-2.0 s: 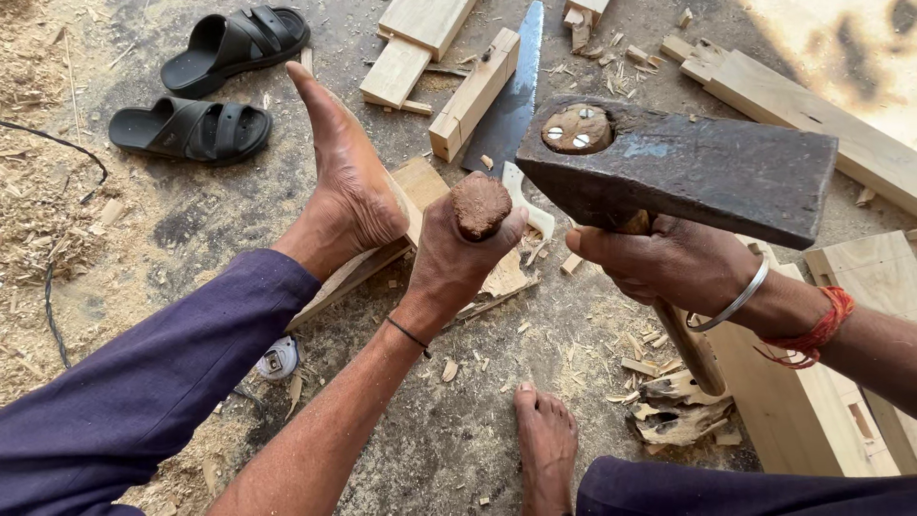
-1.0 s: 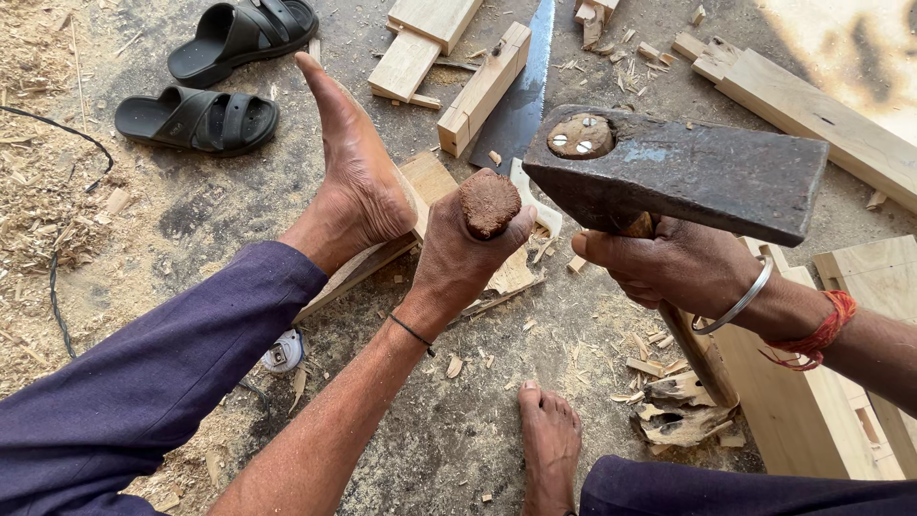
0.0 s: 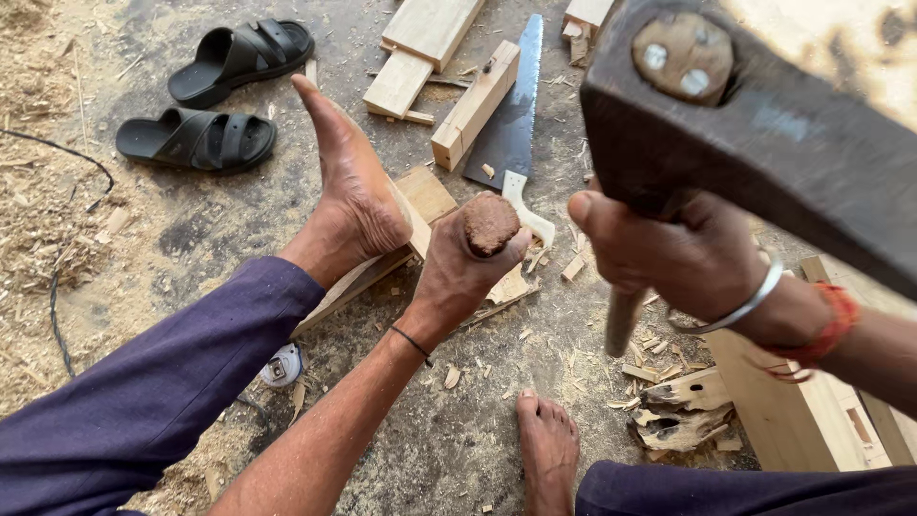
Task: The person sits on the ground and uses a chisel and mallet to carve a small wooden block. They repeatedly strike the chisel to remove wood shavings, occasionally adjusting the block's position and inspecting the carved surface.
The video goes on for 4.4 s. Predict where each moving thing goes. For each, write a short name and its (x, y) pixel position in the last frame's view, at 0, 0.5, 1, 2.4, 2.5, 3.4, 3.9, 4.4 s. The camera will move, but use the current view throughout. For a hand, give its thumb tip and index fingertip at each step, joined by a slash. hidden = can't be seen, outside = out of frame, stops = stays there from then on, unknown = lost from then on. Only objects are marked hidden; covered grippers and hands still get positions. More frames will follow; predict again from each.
iron adze-style hammer with wooden handle: (731, 151) (573, 191) (532, 206) (497, 237) (497, 237) (497, 241) (427, 226) (380, 230)
chisel with mushroomed wooden handle: (489, 226) (461, 240) (429, 215) (436, 226) (435, 225) (435, 225) (441, 243) (386, 266)
left hand: (527, 240)/(513, 236) (504, 252)/(492, 254) (478, 215)/(468, 211) (484, 235)/(475, 222) (483, 237)/(475, 222) (485, 240)/(473, 224) (490, 237)/(478, 217) (443, 268)/(425, 251)
right hand: (534, 417)/(533, 394) (522, 420)/(522, 397) (498, 435)/(499, 410) (488, 440)/(493, 411) (486, 448)/(490, 414) (488, 459)/(495, 423) (491, 441)/(495, 418) (492, 439)/(499, 416)

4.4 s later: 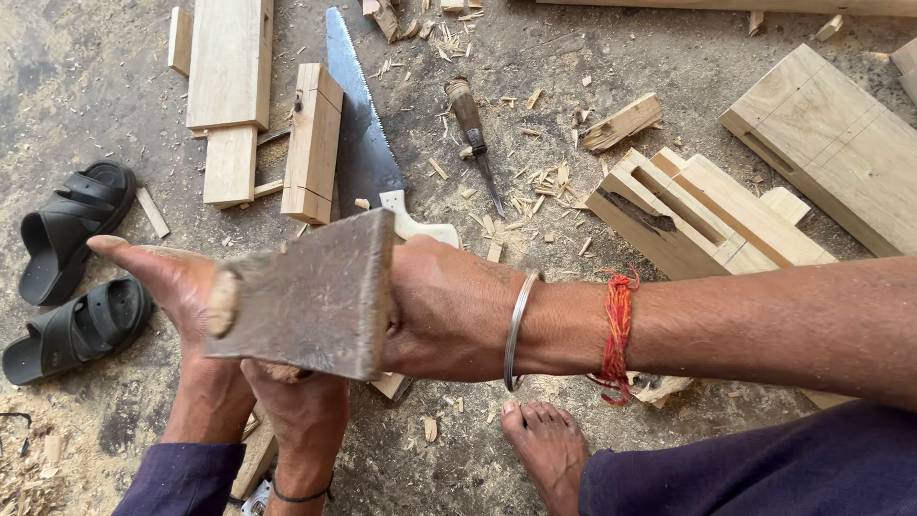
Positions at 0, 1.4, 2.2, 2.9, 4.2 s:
iron adze-style hammer with wooden handle: (308, 298) (281, 271) (286, 339) (305, 330) (322, 273)
chisel with mushroomed wooden handle: (284, 373) (285, 349) hidden hidden (309, 344)
left hand: (344, 338)/(322, 329) (337, 317)/(325, 310) (135, 252)/(145, 252) (364, 336)/(344, 322) (357, 318)/(347, 309)
right hand: (518, 430)/(514, 406) (517, 434)/(511, 412) (515, 434)/(507, 411) (518, 439)/(508, 413) (501, 416)/(499, 399)

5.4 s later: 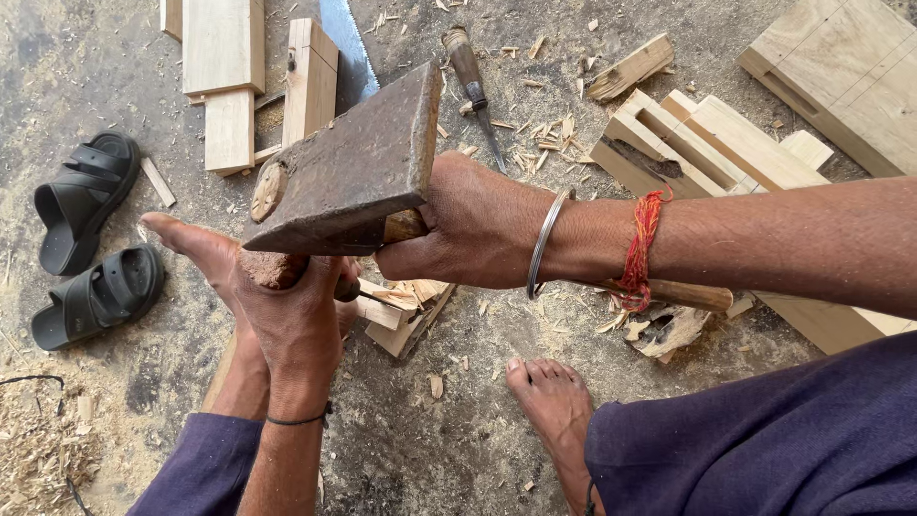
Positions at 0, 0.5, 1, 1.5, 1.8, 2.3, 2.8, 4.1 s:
iron adze-style hammer with wooden handle: (358, 179) (360, 176) (363, 172) (360, 167) (338, 167) (297, 218) (308, 247) (281, 248)
chisel with mushroomed wooden handle: (284, 271) (283, 268) (288, 264) (293, 262) (301, 274) (307, 301) (307, 327) (317, 310)
left hand: (318, 247)/(176, 242) (325, 248)/(252, 239) (336, 240)/(228, 227) (341, 242)/(213, 212) (341, 251)/(163, 226) (364, 266)/(341, 246) (355, 290)/(339, 292) (366, 274)/(350, 261)
right hand: (530, 394)/(518, 364) (529, 391)/(517, 363) (531, 397)/(516, 364) (533, 402)/(518, 364) (477, 353)/(460, 312) (332, 295)/(356, 274) (350, 315)/(387, 300) (526, 393)/(512, 367)

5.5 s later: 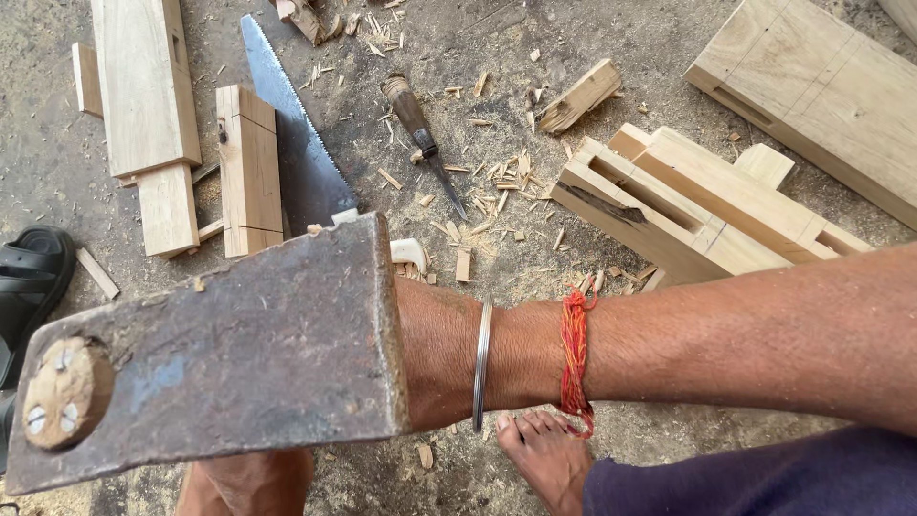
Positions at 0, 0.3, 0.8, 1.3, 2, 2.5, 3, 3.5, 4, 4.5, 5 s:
iron adze-style hammer with wooden handle: (222, 358) (223, 405) (257, 417) (268, 396) (301, 340) (533, 188) (538, 189) (542, 201) (541, 211) (339, 301) (369, 263)
chisel with mushroomed wooden handle: hidden hidden hidden hidden (238, 449) (166, 482) (219, 446) (218, 448) (230, 439) (273, 411) (302, 374)
left hand: (293, 387)/(257, 374) (304, 381)/(268, 367) (282, 366)/(240, 352) (307, 377)/(271, 361) (304, 395)/(257, 371) (190, 426)/(191, 424) (270, 399)/(248, 400) (273, 398)/(239, 390) (304, 397)/(113, 386) (322, 368)/(310, 356) (346, 349)/(335, 352)
right hand: (517, 447)/(504, 418) (531, 452)/(516, 427) (509, 437)/(496, 414) (516, 444)/(504, 418) (525, 434)/(509, 406) (529, 404)/(523, 381) (526, 397)/(525, 378) (532, 406)/(529, 387) (512, 398)/(506, 380) (341, 459)/(294, 438) (337, 439)/(311, 418)

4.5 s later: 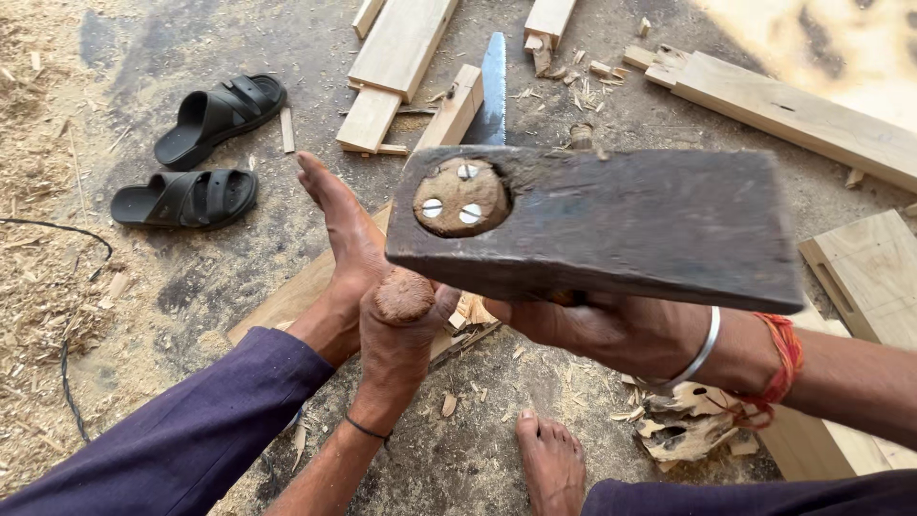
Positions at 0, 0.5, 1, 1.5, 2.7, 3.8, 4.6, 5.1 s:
iron adze-style hammer with wooden handle: (595, 229) (620, 220) (569, 255) (479, 276) (520, 228) (611, 275) stops
chisel with mushroomed wooden handle: (404, 297) (426, 288) (417, 306) hidden (388, 313) (389, 299) (364, 305) (369, 311)
left hand: (460, 287)/(448, 276) (469, 289)/(457, 287) (466, 298)/(452, 283) (455, 310)/(444, 294) (434, 309)/(426, 298) (444, 300)/(432, 305) (416, 295)/(402, 290) (428, 300)/(412, 306)
right hand: (518, 328)/(499, 297) (508, 319)/(497, 297) (506, 318)/(493, 287) (483, 332)/(489, 321) (479, 338)/(474, 319) (519, 303)/(536, 323) (507, 324)/(526, 321) (521, 313)/(538, 311)

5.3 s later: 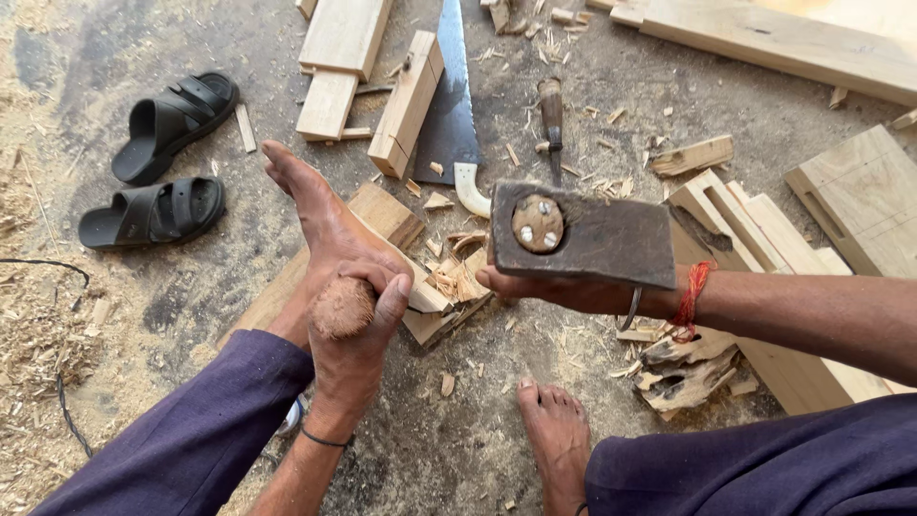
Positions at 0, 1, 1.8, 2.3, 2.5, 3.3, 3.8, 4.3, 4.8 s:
iron adze-style hammer with wooden handle: (582, 238) (395, 248) (494, 233) (513, 210) (401, 242) (496, 232) (410, 253) (599, 245) (608, 228)
chisel with mushroomed wooden handle: (347, 307) hidden hidden (388, 296) (389, 297) (391, 299) (368, 296) (344, 293) (332, 293)
left hand: (407, 285)/(395, 295) (426, 288)/(419, 274) (437, 283)/(427, 270) (428, 279)/(427, 274) (428, 279)/(421, 267) (439, 278)/(428, 267) (429, 274)/(419, 254) (400, 272)/(383, 280) (390, 273)/(372, 272)
right hand: (491, 280)/(511, 275) (428, 312)/(459, 300) (441, 290)/(469, 293) (451, 302)/(450, 289) (446, 293)/(453, 289) (449, 318)/(435, 305) (454, 305)/(482, 302) (507, 292)/(502, 257) (490, 266)/(515, 275)

